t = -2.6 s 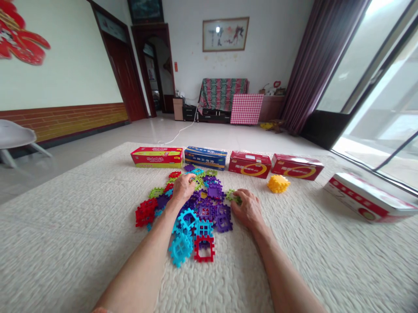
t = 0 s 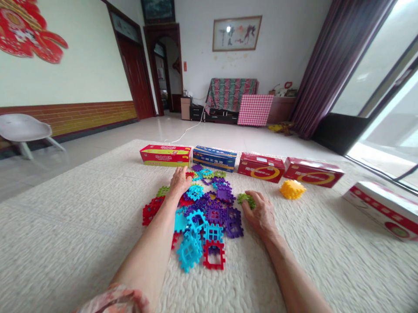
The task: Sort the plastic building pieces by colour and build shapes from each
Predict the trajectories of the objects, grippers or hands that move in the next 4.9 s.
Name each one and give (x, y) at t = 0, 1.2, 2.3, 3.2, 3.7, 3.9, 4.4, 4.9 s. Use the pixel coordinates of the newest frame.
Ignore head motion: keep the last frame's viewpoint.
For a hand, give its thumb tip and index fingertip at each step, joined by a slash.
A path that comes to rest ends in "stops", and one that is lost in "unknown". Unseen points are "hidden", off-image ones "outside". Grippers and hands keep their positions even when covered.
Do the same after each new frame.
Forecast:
left hand: (189, 176)/(187, 167) (192, 181)/(193, 173) (209, 182)/(211, 175) (208, 180)/(212, 177) (178, 189)/(177, 182) (177, 187)/(178, 181) (167, 179)/(165, 174) (170, 190)/(168, 182)

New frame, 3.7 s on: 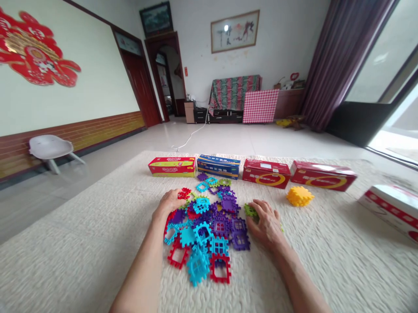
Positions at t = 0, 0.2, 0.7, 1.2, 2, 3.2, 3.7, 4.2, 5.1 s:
green window tile: (174, 205) (174, 205) (174, 205) (174, 205) (189, 194) (190, 191) (189, 181) (252, 195) hidden
left hand: (185, 200)/(184, 193) (183, 198)/(184, 192) (174, 191)/(172, 186) (177, 202)/(175, 193) (184, 193)/(190, 191) (189, 198)/(192, 190) (188, 187)/(186, 179) (248, 201)/(249, 191) (196, 195)/(197, 187)
right hand: (249, 216)/(248, 205) (250, 215)/(248, 205) (250, 214)/(249, 205) (251, 214)/(249, 205) (248, 223)/(244, 208) (249, 225)/(245, 214) (252, 222)/(249, 218) (268, 216)/(265, 200) (253, 222)/(249, 213)

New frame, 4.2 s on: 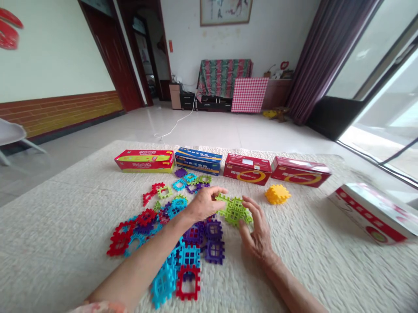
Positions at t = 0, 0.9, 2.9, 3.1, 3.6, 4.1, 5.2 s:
green frame tile: (165, 193) (169, 190) hidden hidden (241, 209) hidden hidden
green square tile: (158, 206) (158, 206) (158, 206) (158, 206) (158, 206) (158, 206) (156, 180)
left hand: (224, 205)/(227, 192) (171, 195)/(174, 185) (176, 188)/(178, 190) (180, 181)/(184, 176) (231, 207)/(237, 201) (157, 195)/(160, 197) (156, 182)/(158, 172)
right hand: (244, 221)/(242, 204) (228, 225)/(225, 215) (232, 225)/(226, 215) (233, 224)/(228, 213) (257, 214)/(252, 202) (235, 221)/(231, 216) (239, 217)/(237, 211)

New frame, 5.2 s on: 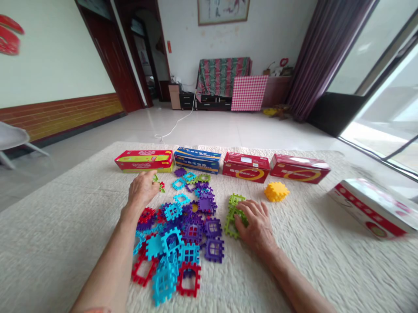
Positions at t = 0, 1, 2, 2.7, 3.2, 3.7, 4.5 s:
left hand: (155, 182)/(157, 172) (224, 254)/(226, 219) (192, 183)/(197, 181) (195, 175)/(199, 174) unknown
right hand: (237, 215)/(236, 209) (236, 251)/(224, 224) (240, 242)/(230, 229) (243, 237)/(239, 222) (243, 234)/(240, 220) (243, 235)/(238, 221) (263, 222)/(260, 210)

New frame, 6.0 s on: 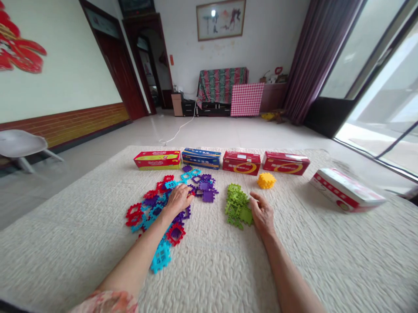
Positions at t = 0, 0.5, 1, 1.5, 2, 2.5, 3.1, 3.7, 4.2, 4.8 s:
yellow square tile: (189, 188) (189, 188) (189, 188) (188, 187) (188, 186) (190, 186) (191, 187) (211, 184) (242, 194) (269, 182)
left hand: (191, 195)/(191, 191) (175, 182)/(178, 183) (178, 189)/(183, 190) unknown
right hand: (251, 199)/(250, 195) (251, 199)/(249, 194) (251, 199)/(250, 194) (250, 199)/(249, 194) (250, 199)/(249, 195) (250, 199)/(249, 195) (250, 198)/(248, 195) (250, 199)/(249, 192) (240, 201)/(247, 189) (267, 187)/(273, 178)

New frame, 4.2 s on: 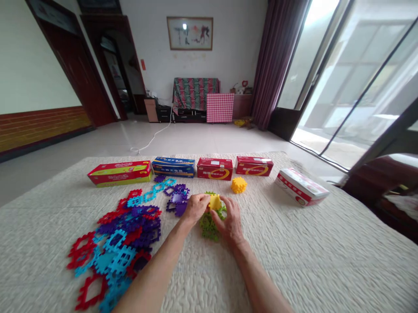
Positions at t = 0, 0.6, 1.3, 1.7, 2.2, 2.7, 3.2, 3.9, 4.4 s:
yellow square tile: (215, 203) (240, 186) (239, 182) stops
bunch of green tiles: (211, 222) (211, 222) (211, 222) (211, 222) (213, 219) (223, 224) (223, 223) (223, 227) (223, 227)
green lattice tile: hidden hidden hidden hidden hidden hidden (227, 205) (247, 203) (246, 204)
left hand: (211, 196)/(213, 202) (206, 183)/(207, 183) (202, 185)/(204, 185) (208, 190)/(211, 188) (213, 191)/(216, 191) (223, 197)/(228, 199) (221, 194)/(225, 196) stops
right hand: (214, 211)/(219, 197) (238, 192)/(243, 182) (239, 188)/(241, 178) (220, 222)/(223, 200) (215, 237)/(215, 204) (226, 219)/(224, 199) (232, 208)/(227, 206) (249, 209)/(247, 197) (250, 212)/(243, 199)

